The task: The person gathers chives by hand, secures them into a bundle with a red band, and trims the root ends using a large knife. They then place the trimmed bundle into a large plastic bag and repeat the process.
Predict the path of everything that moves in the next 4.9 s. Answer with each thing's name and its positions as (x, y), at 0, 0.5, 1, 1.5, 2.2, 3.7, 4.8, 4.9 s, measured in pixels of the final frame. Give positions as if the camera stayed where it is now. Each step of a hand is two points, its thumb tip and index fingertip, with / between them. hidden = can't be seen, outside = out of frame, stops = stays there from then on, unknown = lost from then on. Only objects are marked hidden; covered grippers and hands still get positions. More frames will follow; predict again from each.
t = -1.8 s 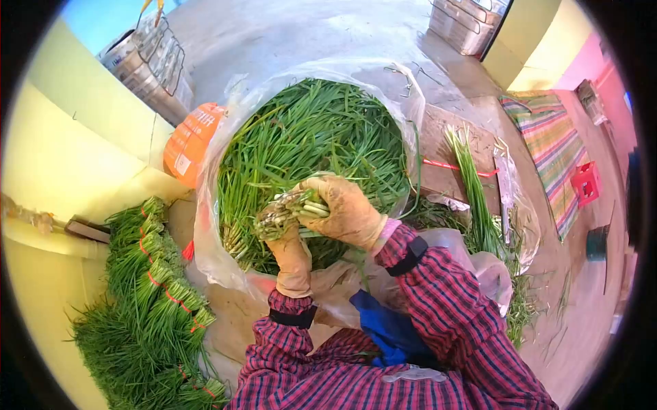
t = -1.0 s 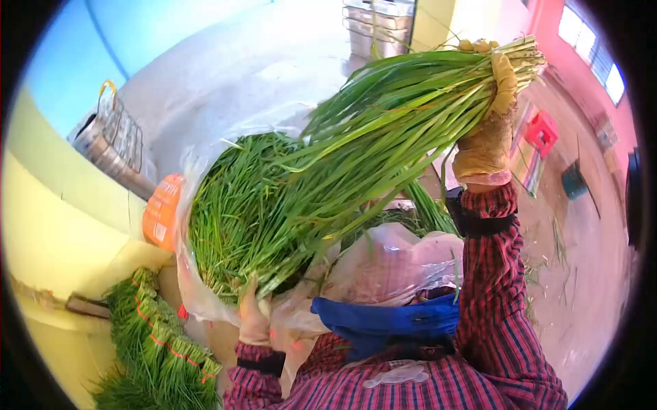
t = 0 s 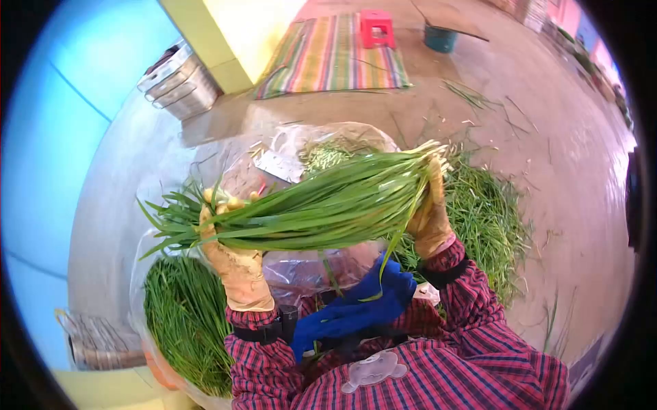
bunch of long green chives: (313, 205) (350, 168) (348, 178) (339, 197) (331, 226) (474, 204) (423, 180) (422, 182)
left hand: (203, 213)/(216, 192) (231, 116)/(248, 141) (205, 107)/(215, 136) (248, 143)/(242, 148) (259, 202)/(245, 200) (463, 121)/(476, 159) (345, 41)/(350, 72) (342, 42)/(347, 72)
right hand: (439, 163)/(405, 154) (410, 216)/(407, 221) (507, 254)/(501, 252) (429, 286)/(423, 291) (452, 256)/(443, 260) (479, 221)/(482, 203) (483, 269)/(479, 271) (478, 272)/(474, 273)

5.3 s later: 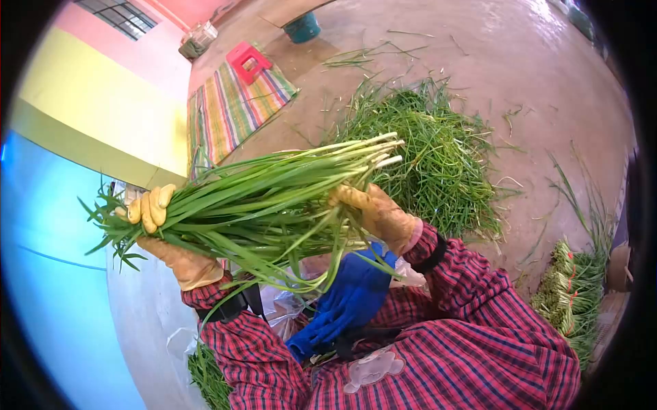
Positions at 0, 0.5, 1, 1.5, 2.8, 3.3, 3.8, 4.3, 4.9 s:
bunch of long green chives: (257, 205) (248, 231) (248, 287) (266, 307) (279, 303) (286, 302) (275, 309) (284, 318) (287, 317)
left hand: (120, 211)/(135, 225) (172, 215)/(174, 227) (131, 314)/(150, 321) (162, 340)/(172, 342) (193, 318)/(194, 313) (209, 335)/(191, 327) (213, 348)/(192, 337) (214, 347)/(196, 339) (213, 346)/(198, 338)
right hand: (339, 195)/(330, 197) (427, 186)/(421, 191) (400, 220)/(399, 218) (297, 282)/(272, 251) (377, 226)/(380, 223) (359, 250)/(353, 235) (409, 208)/(407, 204) (331, 257)/(324, 246) (345, 249)/(337, 243)

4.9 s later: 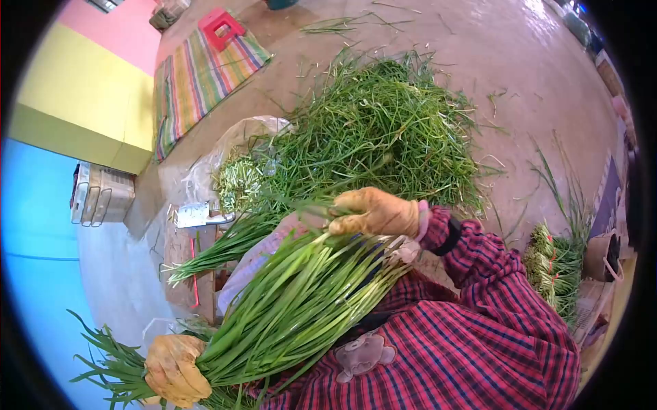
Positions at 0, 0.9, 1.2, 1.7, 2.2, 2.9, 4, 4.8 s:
bunch of long green chives: (277, 313) (278, 305) (271, 292) (287, 278) (274, 290) (263, 280) (248, 282) (253, 306)
left hand: (194, 358)/(175, 348) (179, 391)/(190, 382) (139, 333)/(170, 349) (156, 310)/(181, 324) (175, 315)/(174, 318) (168, 281)/(165, 281) (158, 287)/(153, 288) (168, 325)/(154, 323)
right hand: (338, 224)/(326, 217) (343, 255)/(327, 235) (349, 243)/(336, 233) (377, 225)/(379, 213) (401, 198)/(403, 191) (353, 251)/(349, 244) (389, 220)/(392, 216) (380, 195)/(374, 185)

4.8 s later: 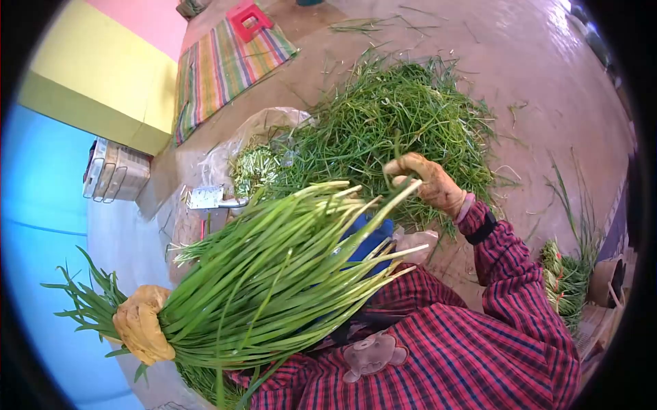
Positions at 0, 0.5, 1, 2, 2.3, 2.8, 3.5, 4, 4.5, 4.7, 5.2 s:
bunch of long green chives: (257, 282) (256, 289) (240, 270) (168, 204) (164, 183) (161, 185) (159, 196) (158, 192) (168, 187) (158, 189) (159, 223)
left hand: (165, 290)/(151, 287) (166, 299)/(153, 301) (86, 291)/(123, 310) (69, 187)/(81, 205) (132, 249)/(144, 265) (143, 268)/(157, 282) (104, 243)/(118, 256) (49, 176)/(56, 188) (48, 159)/(53, 170) (42, 164)/(45, 174) (43, 214)/(53, 213)
right hand: (396, 188)/(391, 178) (380, 197)/(381, 196) (330, 233)/(319, 226) (315, 237)/(296, 212) (335, 224)/(328, 217) (276, 251)/(283, 248) (368, 252)/(370, 262) (281, 241)/(259, 233) (252, 251)/(234, 254) (267, 231)/(266, 244) (401, 195)/(399, 212)

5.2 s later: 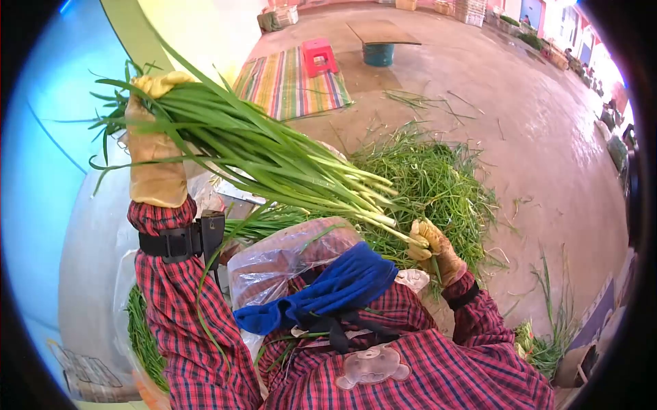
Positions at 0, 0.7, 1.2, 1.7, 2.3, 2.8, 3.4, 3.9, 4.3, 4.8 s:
bunch of long green chives: (262, 154) (249, 173) (230, 179) (230, 173) (222, 188) (222, 193) (186, 162) (377, 186) (342, 190) (328, 222)
left hand: (142, 79)/(154, 86) (146, 112)/(149, 120) (104, 135)/(109, 154) (107, 146)/(115, 173) (92, 154)/(98, 188) (96, 140)/(94, 169) (64, 94)/(74, 122) (332, 201)/(352, 199) (411, 315)/(430, 295) (243, 216)/(273, 191)
right hand: (423, 221)/(418, 234) (341, 233)/(340, 208) (390, 236)/(392, 234) (296, 172)/(296, 155) (331, 189)/(325, 166) (307, 191)/(299, 176) (407, 206)/(409, 183) (348, 172)/(290, 201) (369, 220)/(335, 216) (388, 275)/(349, 260)

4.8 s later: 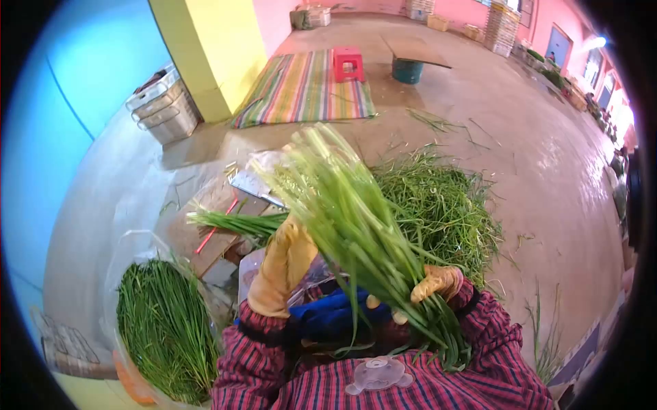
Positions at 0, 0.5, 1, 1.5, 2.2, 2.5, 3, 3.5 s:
bunch of long green chives: (364, 241) (326, 254) (316, 267) (318, 275) (320, 272) (321, 271) (321, 269) (325, 267)
left hand: (282, 224)/(310, 200) (283, 234)/(296, 217) (276, 237)/(296, 202) (274, 239)/(281, 208) (291, 244)/(298, 212) (295, 241)/(307, 221) (299, 248)/(309, 242) (308, 244)/(318, 231)
right hand: (413, 298)/(374, 279) (363, 282)/(357, 261) (363, 284)/(344, 290) (393, 259)/(389, 252) (321, 223)/(321, 233) (310, 211)/(302, 201) (313, 229)/(314, 223) (300, 189)/(305, 186)

